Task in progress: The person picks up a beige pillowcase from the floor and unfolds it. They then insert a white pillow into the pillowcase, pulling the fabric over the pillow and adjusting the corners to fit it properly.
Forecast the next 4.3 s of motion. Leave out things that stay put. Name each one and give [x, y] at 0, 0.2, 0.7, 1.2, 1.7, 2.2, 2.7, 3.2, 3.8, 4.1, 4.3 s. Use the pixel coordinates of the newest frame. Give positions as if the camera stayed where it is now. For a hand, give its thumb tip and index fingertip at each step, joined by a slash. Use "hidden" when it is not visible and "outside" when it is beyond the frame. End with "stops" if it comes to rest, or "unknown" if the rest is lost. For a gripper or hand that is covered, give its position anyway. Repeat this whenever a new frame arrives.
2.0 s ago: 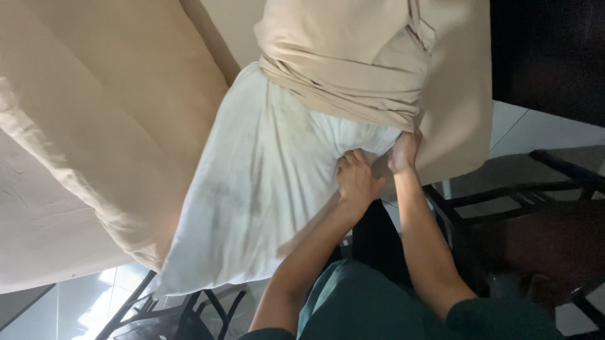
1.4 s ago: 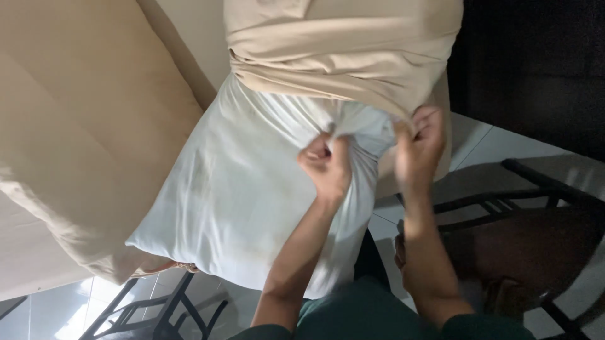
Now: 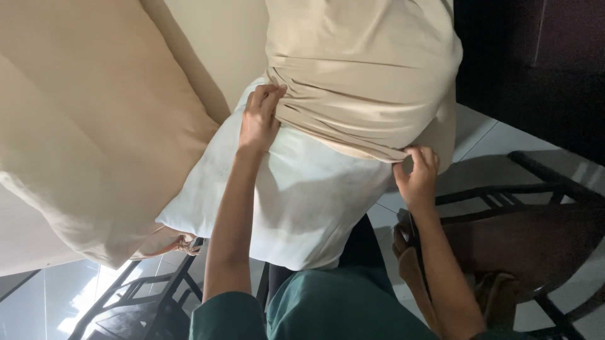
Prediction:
beige pillowcase: [364, 74] [362, 65] [358, 51] [406, 27] [383, 85] [346, 78] [334, 59] [341, 35] outside [311, 9] [317, 13]
white pillow: [288, 194] [278, 188] [265, 216] [358, 203] [353, 271] [353, 274] [357, 247] [302, 215] [286, 137] [340, 160] [341, 151]
left hand: [281, 101]/[287, 87] [332, 153]/[316, 118] [339, 206]/[316, 217] [290, 195]/[293, 193] [324, 200]/[307, 184] [335, 226]/[316, 216] [395, 247]/[330, 211] [248, 151]/[235, 128] [206, 122]/[205, 112] [259, 148]/[262, 144] [252, 125]/[244, 106]
right hand: [392, 164]/[394, 154] [401, 149]/[402, 141] [394, 151]/[395, 164] [295, 182]/[303, 171] [313, 248]/[323, 241] [385, 182]/[373, 185] [408, 124]/[401, 107] [319, 166]/[307, 154] [349, 55]/[354, 64] [400, 75]/[416, 70] [407, 22]/[430, 6]

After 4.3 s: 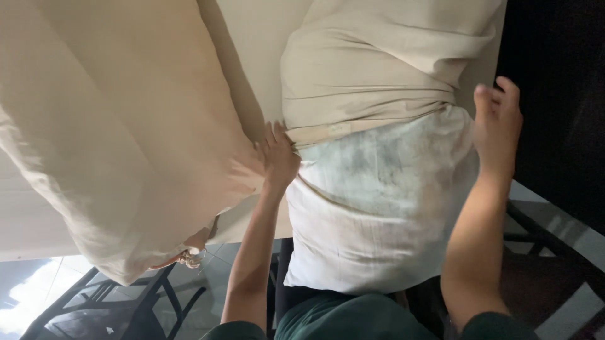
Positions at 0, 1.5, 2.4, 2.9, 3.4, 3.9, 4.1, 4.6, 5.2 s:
beige pillowcase: [378, 64] [397, 84] [396, 80] [434, 97] [456, 87] [454, 94] [450, 93] [434, 98] [445, 100]
white pillow: [378, 194] [401, 218] [391, 221] [396, 231] [400, 237] [406, 237] [400, 238] [396, 240] [395, 233]
left hand: [293, 155]/[288, 134] outside/[441, 2] [370, 152]/[367, 145] [336, 44]/[337, 51] [377, 88]/[383, 78] [363, 125]/[363, 120] [355, 147]/[357, 143] [336, 135]/[339, 133] [346, 125]/[353, 127]
right hand: [473, 94]/[492, 83] [411, 166]/[413, 148] [387, 176]/[395, 164] [429, 195]/[429, 193] [410, 101]/[420, 91] [390, 140]/[389, 143] [382, 171]/[378, 170] [399, 137]/[400, 138] [377, 144]/[377, 143]

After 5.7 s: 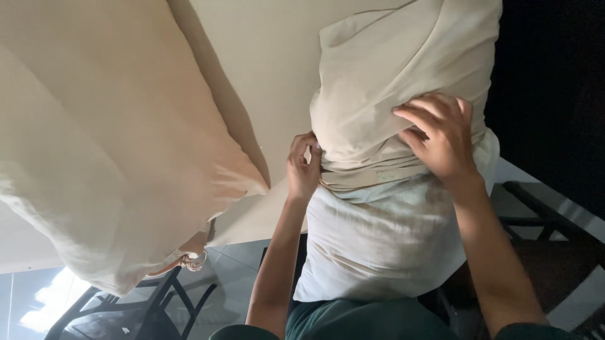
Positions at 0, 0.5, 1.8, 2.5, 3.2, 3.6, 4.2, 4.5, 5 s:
beige pillowcase: [402, 87] [400, 89] [419, 87] [419, 96] [398, 84] [402, 70] [349, 104] [285, 246] [390, 299]
white pillow: [383, 231] [385, 236] [388, 230] [381, 234] [393, 220] [388, 217] [302, 261] outside outside
left hand: [318, 143]/[321, 145] [322, 152]/[323, 155] [334, 128]/[336, 136] [330, 150]/[322, 148] [323, 115]/[302, 97] [318, 101]/[297, 86] [301, 191]/[292, 164] outside/[292, 283] outside/[333, 321]
right hand: [392, 132]/[388, 116] [371, 141]/[380, 118] [390, 129]/[397, 116] [390, 186]/[394, 184] [455, 75]/[452, 71] [458, 137]/[455, 123] [386, 220]/[403, 183] [375, 288]/[424, 241] [417, 317]/[438, 293]

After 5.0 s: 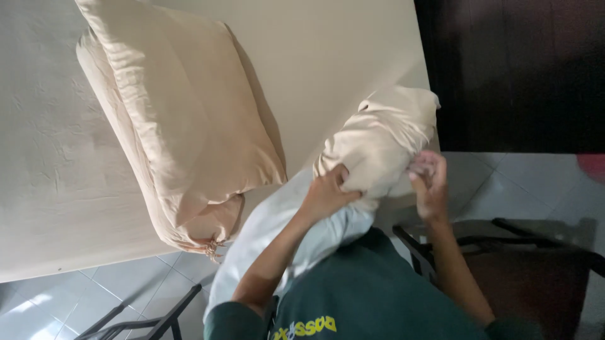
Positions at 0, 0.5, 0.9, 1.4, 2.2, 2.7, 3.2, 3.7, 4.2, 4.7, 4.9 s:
beige pillowcase: [378, 142] [391, 135] [395, 133] [392, 134] [374, 129] [377, 129] [378, 124] [377, 123] [371, 132] [373, 104] [362, 94]
white pillow: [279, 231] [298, 216] [307, 208] [296, 213] [290, 209] [292, 210] [289, 209] [284, 210] [267, 208] [269, 179] [261, 170]
left hand: [361, 192]/[347, 183] [375, 174]/[365, 173] [389, 143]/[391, 136] [375, 152]/[376, 134] [350, 163]/[352, 161] [352, 166]/[350, 150] [341, 195]/[334, 154] [343, 201]/[323, 151] [321, 164]/[317, 139] [335, 173]/[328, 142] [337, 184]/[322, 147]
right hand: [399, 171]/[409, 155] [407, 143]/[416, 132] [404, 142]/[408, 138] [380, 160]/[380, 158] [387, 138]/[394, 123] [384, 136]/[385, 132] [364, 174]/[373, 169] [363, 177]/[365, 172] [324, 198]/[325, 197] [359, 160]/[367, 156] [365, 150]/[369, 145]

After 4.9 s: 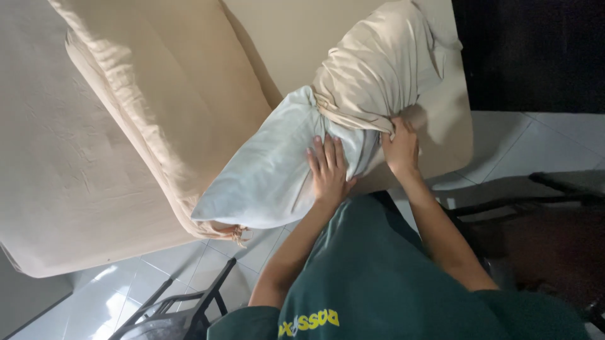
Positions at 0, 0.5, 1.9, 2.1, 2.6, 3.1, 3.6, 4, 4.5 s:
beige pillowcase: [378, 66] [355, 63] [428, 75] [462, 65] [541, 101] [525, 93] [497, 35] [429, 35] [436, 18]
white pillow: [274, 165] [257, 171] [307, 140] [331, 137] [353, 152] [345, 155] [363, 130] [364, 116] [380, 109]
left hand: [356, 172]/[336, 137] [312, 141]/[304, 132] [402, 141]/[394, 120] [424, 125]/[414, 102] [421, 129]/[411, 105] [392, 186]/[382, 153] [419, 146]/[417, 133] [415, 140]/[420, 134] [351, 23]/[345, 25]
right hand: [385, 130]/[390, 125] [327, 140]/[335, 148] [435, 130]/[448, 129] [463, 117]/[461, 121] [412, 142]/[422, 150] [421, 162]/[432, 155] [432, 97]/[443, 117] [433, 103]/[455, 89] [404, 41]/[416, 25]

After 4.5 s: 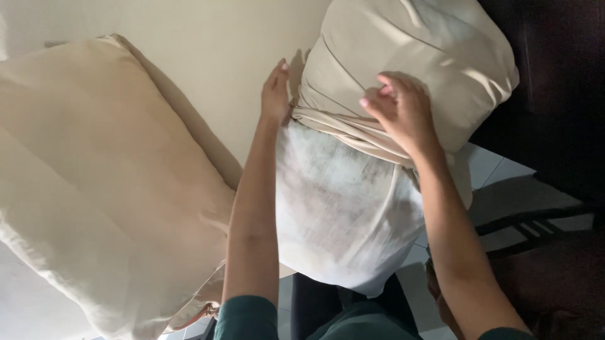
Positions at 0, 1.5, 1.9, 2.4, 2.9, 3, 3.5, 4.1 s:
beige pillowcase: [406, 71] [422, 115] [430, 111] [427, 112] [423, 114] [417, 114] [423, 113] [426, 117]
white pillow: [345, 198] [324, 229] [329, 231] [326, 232] [331, 229] [330, 231] [337, 229] [343, 231]
left hand: [295, 71]/[290, 67] [318, 129]/[322, 131] [324, 142]/[315, 118] [327, 122]/[328, 130] [316, 118]/[314, 124] [316, 118]/[315, 124] [311, 100]/[311, 103] [331, 93]/[340, 87]
right hand: [366, 105]/[380, 78] [331, 169]/[336, 173] [335, 138]/[362, 105] [336, 139]/[341, 133] [352, 175]/[357, 175] [363, 166]/[366, 163] [381, 176]/[383, 177] [365, 198]/[370, 201]

